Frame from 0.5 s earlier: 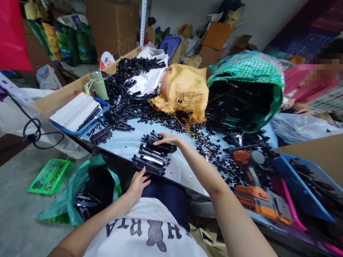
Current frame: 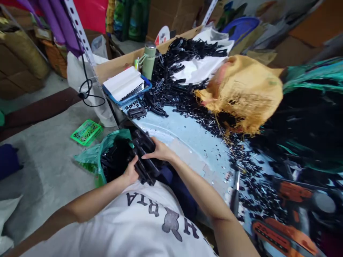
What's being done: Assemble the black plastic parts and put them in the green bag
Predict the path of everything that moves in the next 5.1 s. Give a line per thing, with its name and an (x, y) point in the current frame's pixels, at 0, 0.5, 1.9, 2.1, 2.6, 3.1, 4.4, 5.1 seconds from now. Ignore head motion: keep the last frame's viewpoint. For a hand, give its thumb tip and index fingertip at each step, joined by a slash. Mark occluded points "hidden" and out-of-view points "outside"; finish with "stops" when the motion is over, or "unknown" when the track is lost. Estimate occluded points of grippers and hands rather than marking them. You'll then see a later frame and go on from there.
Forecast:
yellow woven sack: (244, 93) (244, 93) (244, 93) (244, 93) (244, 88) (244, 83) (247, 88) (247, 88)
handful of loose black plastic parts: hidden hidden hidden hidden hidden hidden (201, 93) (177, 107)
left hand: (138, 153)/(145, 155) (128, 149)/(126, 145) (175, 112)/(167, 103) (192, 113)/(188, 101) unknown
right hand: (143, 157)/(146, 140) (136, 159)/(139, 150) (189, 162)/(185, 158) (189, 164)/(184, 159) (190, 162)/(188, 159) (189, 161)/(186, 158) (185, 162)/(184, 159) (187, 160)/(184, 159)

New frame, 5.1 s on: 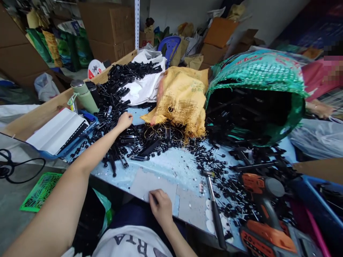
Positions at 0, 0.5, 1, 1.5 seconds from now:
black plastic channel housing: (148, 149) (146, 149) (171, 169) (175, 191)
left hand: (133, 119)/(134, 119) (138, 139)/(144, 135) (155, 141)/(153, 138) (140, 133)/(141, 138)
right hand: (153, 195)/(150, 195) (153, 149)/(148, 144) (173, 177)/(170, 169) (181, 180)/(187, 173)

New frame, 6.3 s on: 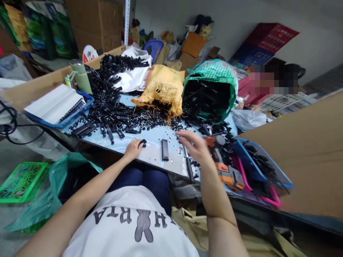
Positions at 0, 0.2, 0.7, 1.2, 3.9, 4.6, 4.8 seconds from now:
black plastic channel housing: (165, 150) (164, 149) (156, 144) (162, 150) (154, 156) (154, 149) (155, 150)
black plastic lever arm: (142, 143) (141, 141) (145, 142) (151, 143) hidden hidden hidden
left hand: (142, 144)/(143, 141) (141, 141)/(142, 139) (143, 139)/(143, 139) (151, 143)/(152, 139) (153, 160)/(156, 151) (155, 151)/(158, 146) (154, 150)/(158, 147)

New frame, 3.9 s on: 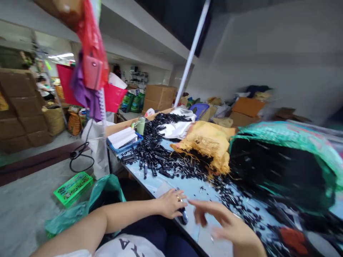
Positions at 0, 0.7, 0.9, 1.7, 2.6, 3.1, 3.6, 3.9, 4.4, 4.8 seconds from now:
black plastic channel housing: (183, 213) (185, 204) (186, 205) (185, 203) (179, 198) (180, 198) (179, 197) (178, 197) (185, 202) (185, 202)
long black plastic strip: hidden hidden hidden hidden (206, 203) (206, 204) (210, 197) stops
left hand: (181, 216)/(186, 206) (185, 207)/(190, 203) (185, 206)/(190, 204) (185, 207)/(189, 203) (190, 209)/(193, 209) (191, 208)/(193, 209) (192, 222)/(192, 207) (191, 221)/(189, 209) (203, 186)/(203, 186) (174, 185)/(174, 184)
right hand: (210, 237)/(188, 208) (278, 202)/(298, 208) (275, 205)/(303, 216) (238, 192)/(239, 189) (196, 229)/(201, 229) (196, 232)/(200, 233) (198, 222)/(201, 223) (199, 220)/(202, 222) (219, 200)/(217, 198) (211, 195)/(211, 193)

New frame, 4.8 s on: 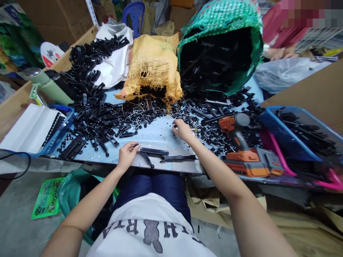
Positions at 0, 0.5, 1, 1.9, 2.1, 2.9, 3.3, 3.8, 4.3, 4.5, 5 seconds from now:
black plastic channel housing: (154, 151) (154, 151) (154, 151) (154, 151) (154, 151) (156, 153) (149, 157) (150, 156) (162, 174) (167, 209) (157, 139)
long black plastic strip: (178, 158) (178, 158) (178, 158) (178, 158) (178, 158) (178, 158) (178, 158) (178, 158) (174, 181) (179, 225) hidden
left hand: (139, 146)/(139, 143) (141, 147)/(143, 145) (142, 148)/(143, 146) (142, 150)/(146, 148) (142, 151)/(146, 149) (167, 161)/(164, 151) (151, 162)/(147, 164) (150, 161)/(147, 160) (163, 167)/(155, 165) (155, 195)/(161, 196) (164, 146)/(161, 132)
right hand: (174, 127)/(173, 125) (170, 140)/(171, 140) (169, 144)/(171, 143) (167, 153)/(166, 152) (168, 157)/(165, 151) (171, 161)/(166, 153) (148, 159)/(143, 150) (155, 160)/(149, 152) (177, 183)/(182, 173) (189, 216)/(176, 201) (153, 110)/(157, 107)

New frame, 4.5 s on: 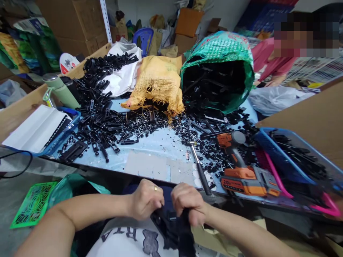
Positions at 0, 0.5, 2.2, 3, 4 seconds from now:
black plastic channel housing: (167, 220) (158, 149) (155, 141) stops
black plastic channel housing: hidden (158, 123) (185, 153) (162, 156) (166, 156)
left hand: (157, 203)/(160, 207) (164, 156)/(162, 143) (151, 158)/(154, 151) (154, 159)/(157, 151) (154, 151)/(158, 154)
right hand: (189, 229)/(175, 214) (156, 121)/(160, 119) (178, 162)/(179, 147) (162, 160)/(159, 147) (166, 152)/(165, 140)

